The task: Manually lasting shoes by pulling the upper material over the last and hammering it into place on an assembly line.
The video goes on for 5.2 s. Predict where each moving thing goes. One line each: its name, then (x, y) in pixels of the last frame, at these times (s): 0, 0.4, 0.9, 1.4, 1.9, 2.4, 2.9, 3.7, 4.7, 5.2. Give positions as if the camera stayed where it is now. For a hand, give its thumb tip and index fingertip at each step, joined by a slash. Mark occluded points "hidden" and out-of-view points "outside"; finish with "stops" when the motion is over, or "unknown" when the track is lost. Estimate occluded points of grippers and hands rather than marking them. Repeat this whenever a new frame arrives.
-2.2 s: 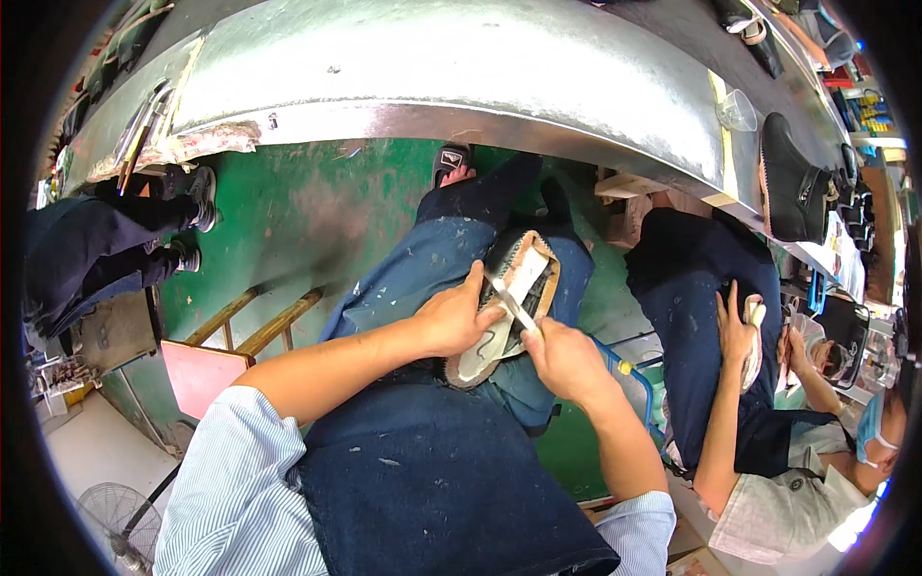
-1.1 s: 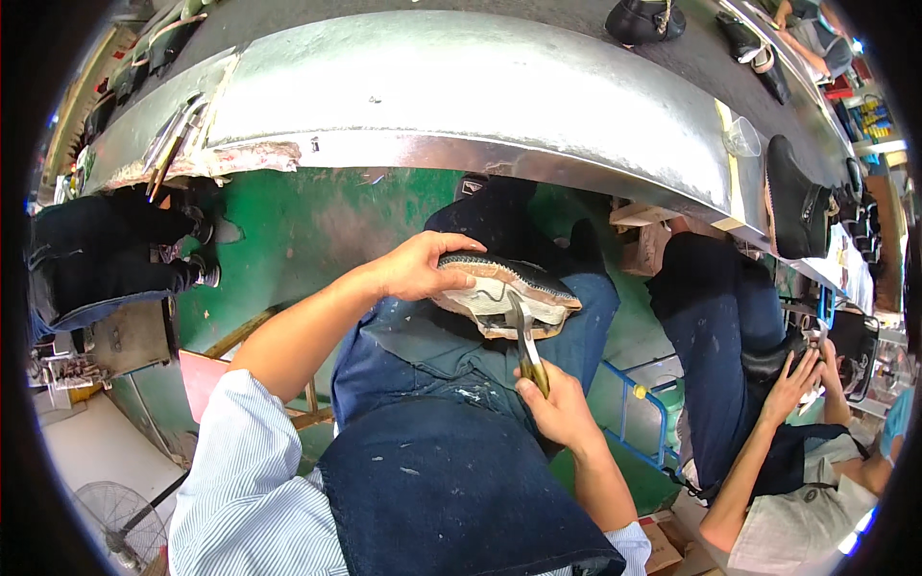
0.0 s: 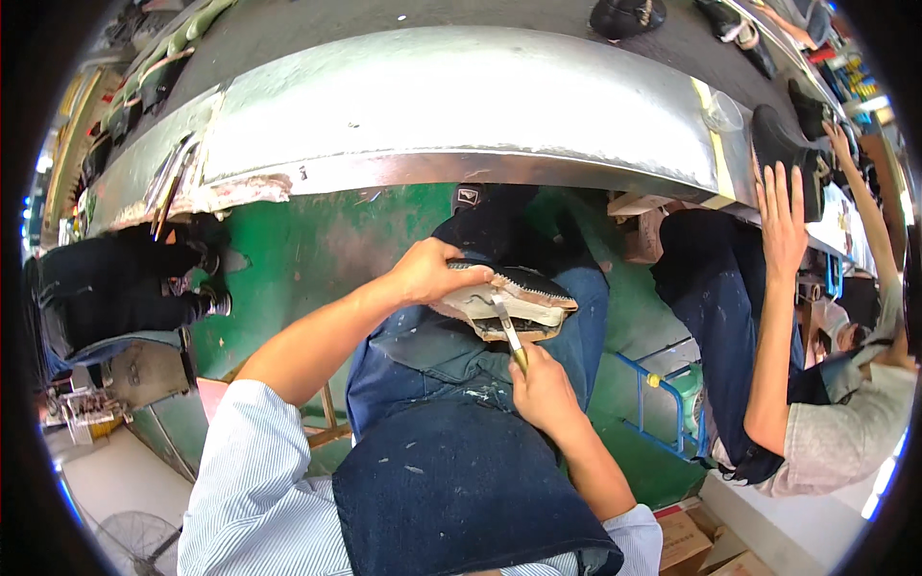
lasting pliers with yellow handles: (510, 331) (503, 343) (539, 360) (522, 325) (580, 370) (590, 392) (593, 395) (593, 343) (589, 320) (579, 332)
black ankle boot on a last: (504, 300) (506, 306) (514, 307) (511, 311) (513, 309) (522, 313) (551, 323) (552, 325) (554, 311) (552, 311)
left hand: (488, 279)/(461, 273) (488, 294)/(467, 285) (505, 301)/(473, 280) (492, 311)/(483, 291) (465, 326)/(474, 285) (571, 246)/(563, 258) (527, 289)/(540, 278) (540, 315)/(533, 281) (554, 321)/(534, 257) (547, 322)/(562, 273)
right hand: (515, 364)/(519, 349) (507, 381)/(513, 363) (527, 393)/(527, 383) (517, 355)/(525, 341) (573, 389)/(560, 385) (574, 420)/(572, 401) (583, 429)/(583, 414) (608, 376)/(611, 359) (596, 351)/(591, 342) (577, 360)/(570, 353)

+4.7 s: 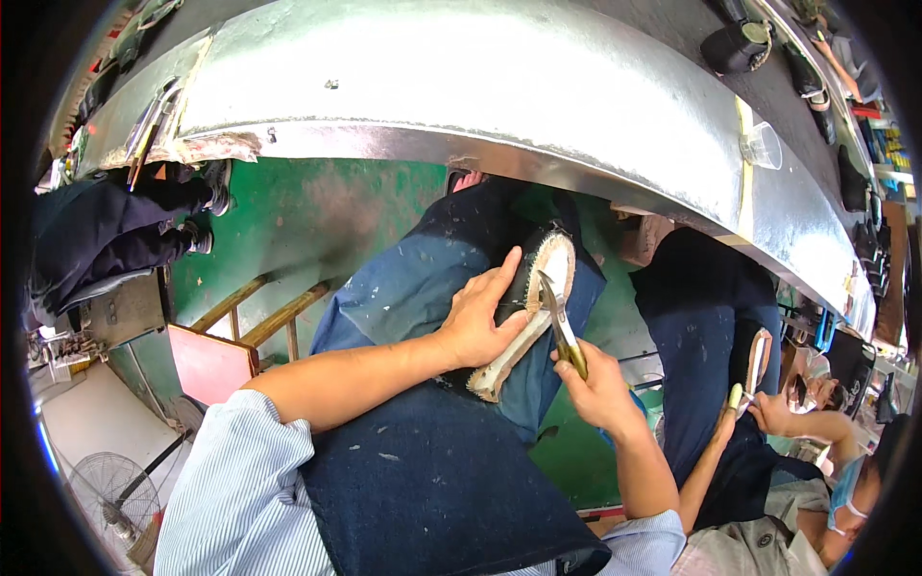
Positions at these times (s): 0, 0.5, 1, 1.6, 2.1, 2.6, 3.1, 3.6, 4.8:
lasting pliers with yellow handles: (560, 325) (549, 334) (585, 294) (540, 340) (532, 362) (563, 368) (558, 349) (579, 324) (552, 350)
black ankle boot on a last: (524, 310) (524, 310) (530, 313) (524, 314) (525, 311) (503, 299) outside outside outside
left hand: (524, 319)/(513, 248) (516, 318)/(541, 271) (533, 319)/(559, 288) (517, 336)/(509, 260) (496, 360)/(506, 261) (532, 261)/(543, 232) outside outside outside
right hand: (561, 360)/(559, 348) (541, 363)/(536, 354) (590, 311)/(578, 330) (540, 369)/(551, 359) (531, 395)/(531, 394) (561, 385)/(537, 386) (565, 361)/(541, 365) (589, 332)/(561, 345) (554, 364)/(529, 368)

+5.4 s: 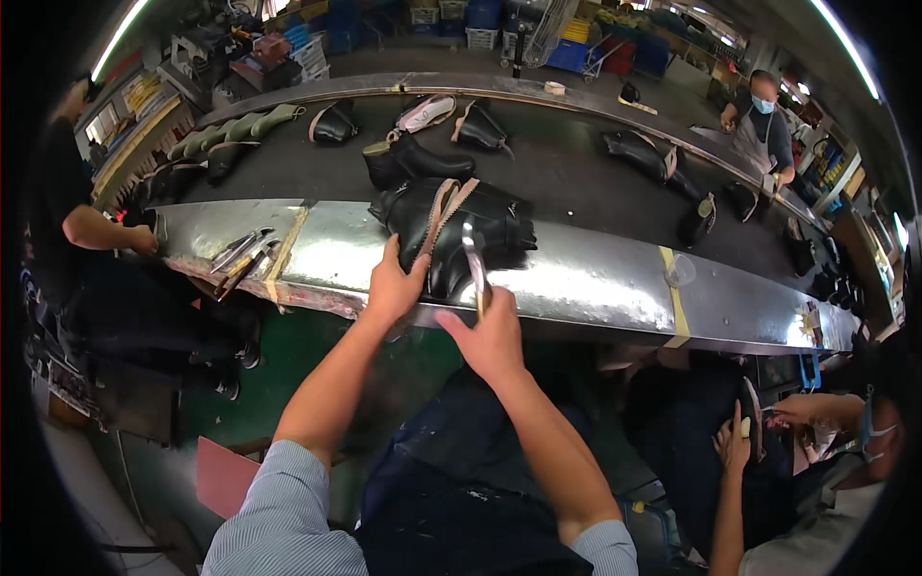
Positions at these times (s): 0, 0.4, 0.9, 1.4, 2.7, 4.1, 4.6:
lasting pliers with yellow handles: (477, 269) (459, 244) (559, 286) (572, 482) (550, 454) (594, 459) (585, 489)
black ankle boot on a last: (483, 233) (472, 226) (492, 271) (526, 440) (495, 438) (546, 437) (526, 447)
black ankle boot on a last: (418, 219) (409, 224) (383, 243) stops
left hand: (424, 260)/(392, 238) (406, 265)/(383, 234) (412, 323)/(385, 278) (535, 436)/(543, 377) (505, 408)/(507, 380) (510, 485)/(522, 432) (565, 390)/(556, 410)
right hand: (443, 316)/(488, 291) (456, 286)/(487, 259) (521, 331)/(546, 309) (537, 511)/(553, 494) (540, 483)/(543, 477) (591, 463)/(581, 463) (571, 511)/(571, 499)

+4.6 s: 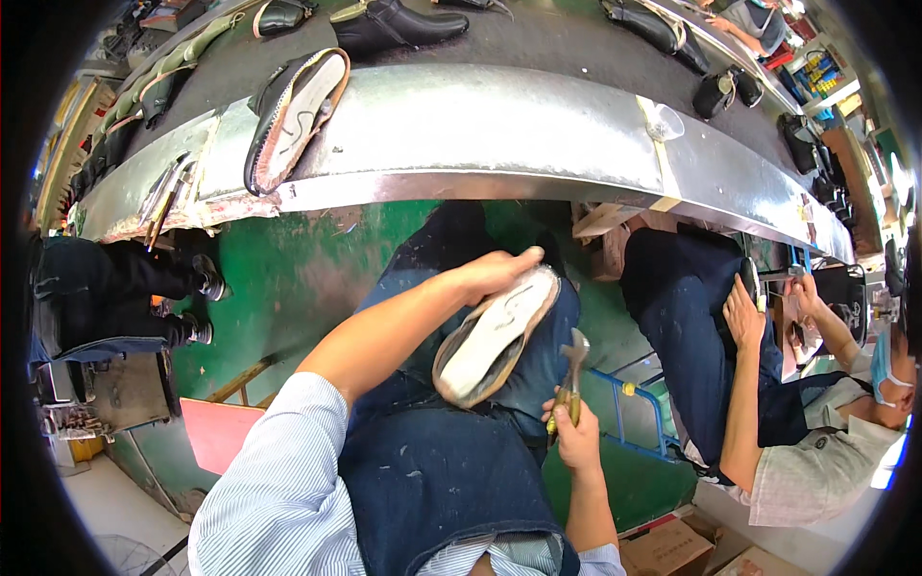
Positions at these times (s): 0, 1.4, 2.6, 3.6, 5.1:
lasting pliers with yellow handles: (571, 379) (561, 374) (528, 363) (575, 309) (525, 411)
black ankle boot on a last: (497, 334) (530, 341) (515, 323) (522, 327) (515, 335)
left hand: (537, 261)/(529, 286) (505, 327)/(512, 309) (509, 318)/(498, 285) (511, 327)/(530, 296) (511, 340)/(500, 296)
right hand: (557, 407)/(555, 391) (573, 405)/(578, 372) (518, 387)/(524, 373) (570, 342)/(564, 350) (529, 427)/(530, 420)

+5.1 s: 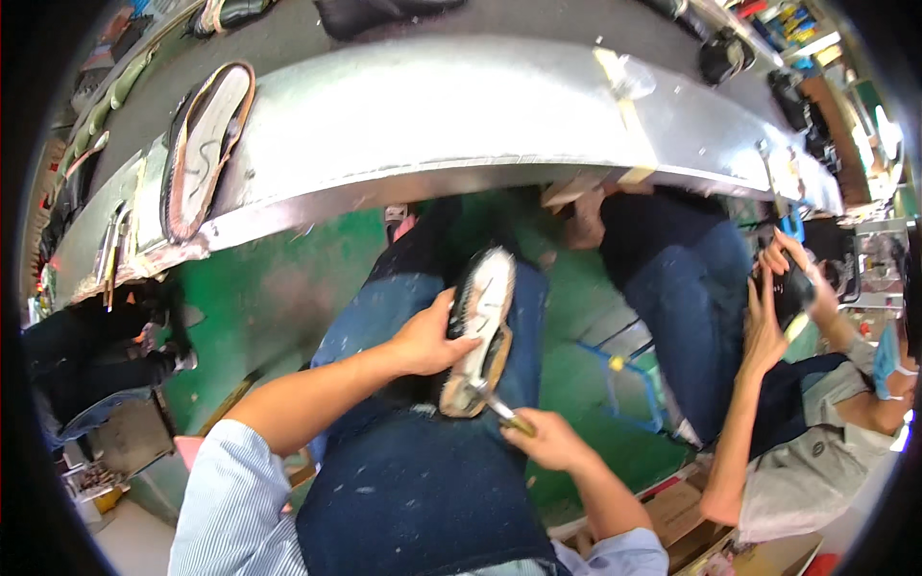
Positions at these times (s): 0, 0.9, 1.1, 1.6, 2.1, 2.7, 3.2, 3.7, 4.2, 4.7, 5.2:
lasting pliers with yellow handles: (500, 408) (518, 403) (496, 385) (555, 353) (529, 311) (502, 356) (509, 369) (495, 358) (510, 336) (518, 332) (502, 281)
black ankle boot on a last: (480, 328) (487, 323) (490, 320) (465, 323) (459, 318) (470, 322) (475, 320) (467, 324) (476, 318) (475, 324) (466, 322)
left hand: (475, 336)/(459, 286) (467, 379)/(446, 311) (465, 383)/(452, 304) (343, 257)/(455, 255) (468, 362)/(437, 307) (460, 382)/(431, 310) (461, 383)/(432, 312) (432, 319)/(446, 309) (453, 325)/(445, 293) (468, 341)/(472, 296) (469, 338)/(475, 287)
right hand: (506, 425)/(507, 415) (523, 443)/(519, 431) (504, 414)/(509, 399) (551, 357)/(533, 346) (517, 348)/(516, 335) (543, 370)/(525, 341) (533, 399)/(529, 355) (516, 381)/(519, 367) (538, 367)/(537, 321) (533, 351)/(535, 335) (514, 300)/(524, 292)

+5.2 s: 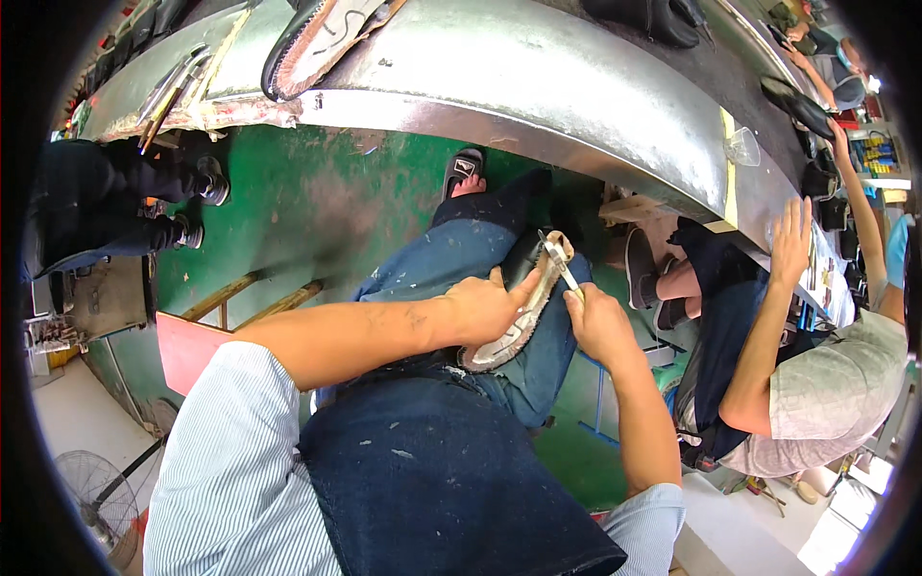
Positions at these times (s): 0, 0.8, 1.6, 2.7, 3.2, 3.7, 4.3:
lasting pliers with yellow handles: (566, 274) (547, 331) (565, 363) (597, 280) (562, 332) (545, 316) (546, 308)
black ankle boot on a last: (519, 300) (517, 305) (529, 296) (510, 295) outside outside outside
black ankle boot on a last: (327, 37) (327, 37) (327, 37) (327, 37) (327, 37) (327, 37) (341, 9)
left hand: (517, 316)/(538, 270) (468, 327)/(466, 293) (514, 348)/(511, 269) (513, 315)/(533, 267) outside outside (295, 40)/(288, 21)
right hand: (573, 295)/(580, 291) (540, 355)/(547, 357) (565, 376)/(547, 373) (559, 294)/(563, 282) (534, 345)/(536, 343) (525, 332)/(520, 327) (526, 323)/(519, 316)

